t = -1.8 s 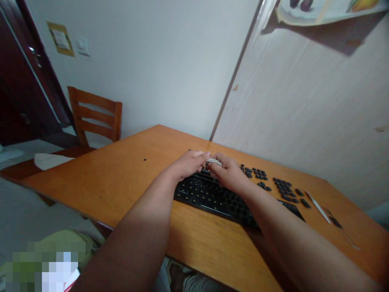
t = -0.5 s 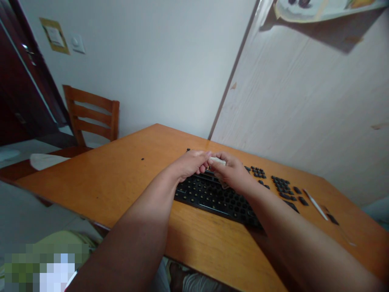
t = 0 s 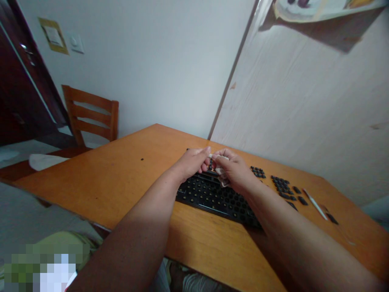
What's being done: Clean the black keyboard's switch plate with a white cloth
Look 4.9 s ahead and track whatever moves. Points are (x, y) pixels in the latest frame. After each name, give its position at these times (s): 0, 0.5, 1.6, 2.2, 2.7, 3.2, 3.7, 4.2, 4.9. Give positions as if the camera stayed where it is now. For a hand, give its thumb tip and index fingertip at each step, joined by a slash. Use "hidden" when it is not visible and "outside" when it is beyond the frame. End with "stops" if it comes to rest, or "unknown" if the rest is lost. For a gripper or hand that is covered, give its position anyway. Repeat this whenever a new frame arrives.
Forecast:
white cloth: (220, 174) (215, 162) (224, 176) (206, 170) hidden hidden hidden hidden hidden
left hand: (211, 148)/(210, 164) (211, 151)/(204, 166) (215, 160)/(212, 165) (194, 145)/(193, 153) (189, 146)/(190, 152) (190, 146)/(192, 154) (195, 148)/(194, 157) (197, 152)/(195, 160) (200, 155)/(196, 162)
right hand: (214, 155)/(216, 159) (211, 162)/(211, 161) (215, 160)/(217, 166) (201, 173)/(203, 175) (187, 176)/(186, 175) (191, 178)/(191, 180) (199, 180)/(200, 182) (205, 181)/(207, 182) (220, 186)/(222, 186)

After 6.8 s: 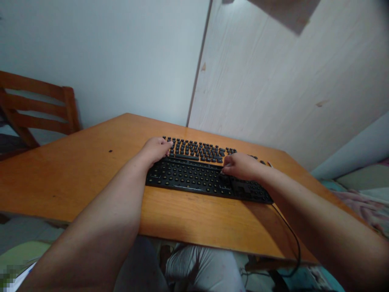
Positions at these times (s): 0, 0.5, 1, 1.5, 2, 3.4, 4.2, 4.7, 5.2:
left hand: (173, 144)/(169, 151) (167, 137)/(167, 146) (164, 133)/(166, 146) (166, 134)/(167, 147) (167, 134)/(168, 147) (168, 137)/(168, 148) (170, 139)/(168, 149) stops
right hand: (224, 171)/(226, 171) (179, 166)/(183, 166) (160, 166)/(161, 163) (163, 169)/(164, 162) (174, 171)/(178, 168) (193, 172)/(195, 172) (203, 175)/(203, 174) (211, 176)/(210, 176) (219, 178)/(217, 177)

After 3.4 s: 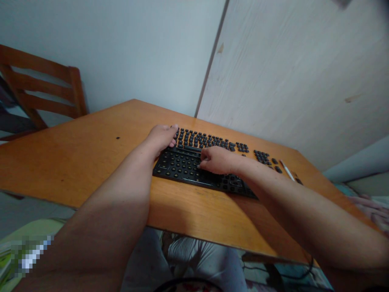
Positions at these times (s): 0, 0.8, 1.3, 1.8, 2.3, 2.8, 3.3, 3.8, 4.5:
white cloth: hidden hidden hidden hidden hidden (233, 165) (249, 167) (249, 164) (225, 136)
left hand: (178, 126)/(176, 138) (179, 128)/(176, 139) (179, 128)/(176, 138) (179, 129)/(175, 139) (181, 130)/(175, 141) (187, 131)/(180, 138) (216, 137)/(211, 142) (260, 153)/(256, 159) (228, 124)/(233, 125)
right hand: (202, 165)/(204, 166) (212, 169)/(212, 168) (221, 171)/(219, 170) (229, 173)/(227, 172) (234, 174)/(233, 174) (232, 166)/(237, 168) (245, 150)/(241, 154) (254, 145)/(246, 153) (255, 160)/(244, 140)

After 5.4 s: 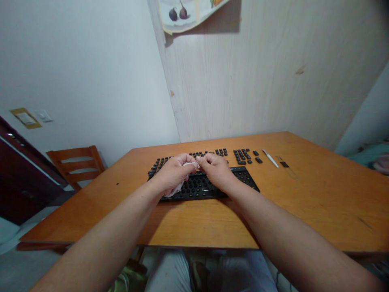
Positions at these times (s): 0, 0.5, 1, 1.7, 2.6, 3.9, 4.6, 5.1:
white cloth: (181, 183) (193, 178) (202, 181) (204, 187) (198, 185) (193, 187) (185, 188) (182, 189)
left hand: (199, 165)/(196, 166) (198, 179)/(198, 182) (205, 182)/(208, 184) (205, 189)/(207, 192) (197, 188)/(198, 191) (192, 188)/(194, 191) (184, 190)/(186, 193) (180, 190)/(183, 192)
right hand: (198, 158)/(203, 169) (212, 174)/(217, 175) (212, 185)/(218, 182) stops

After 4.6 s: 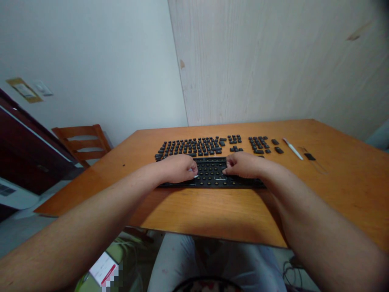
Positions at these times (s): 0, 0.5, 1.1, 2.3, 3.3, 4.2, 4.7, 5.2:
white cloth: (194, 174) (191, 175) (187, 176) (177, 176) (169, 176) (160, 176) (122, 167) (158, 173)
left hand: (193, 176)/(195, 179) (189, 176)/(191, 178) (185, 177)/(187, 180) (175, 177)/(175, 180) (166, 177)/(167, 181) (156, 178)/(159, 181) (155, 178)/(158, 179) (157, 173)/(157, 175)

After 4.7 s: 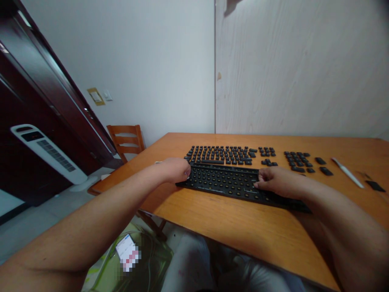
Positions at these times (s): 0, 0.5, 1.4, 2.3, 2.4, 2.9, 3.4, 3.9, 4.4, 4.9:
white cloth: (159, 163) (188, 173) (241, 189) (201, 185) (201, 187) (197, 189) (197, 190) (187, 185) (179, 185) (212, 181)
left hand: (184, 177)/(186, 179) (187, 173)/(187, 175) (238, 187)/(242, 190) (238, 187)/(239, 190) (238, 188)/(239, 190) (231, 189)/(234, 192) (233, 189)/(232, 192) (219, 186)/(220, 189) (210, 185)/(212, 189) (224, 160)/(225, 164)
right hand: (255, 186)/(265, 187) (255, 186)/(265, 187) (252, 188)/(264, 186) (257, 186)/(267, 187) (258, 186)/(267, 186) (257, 186)/(265, 186) (256, 187)/(264, 186) (256, 187)/(265, 187) (257, 187)/(266, 187) (250, 168)/(260, 174)

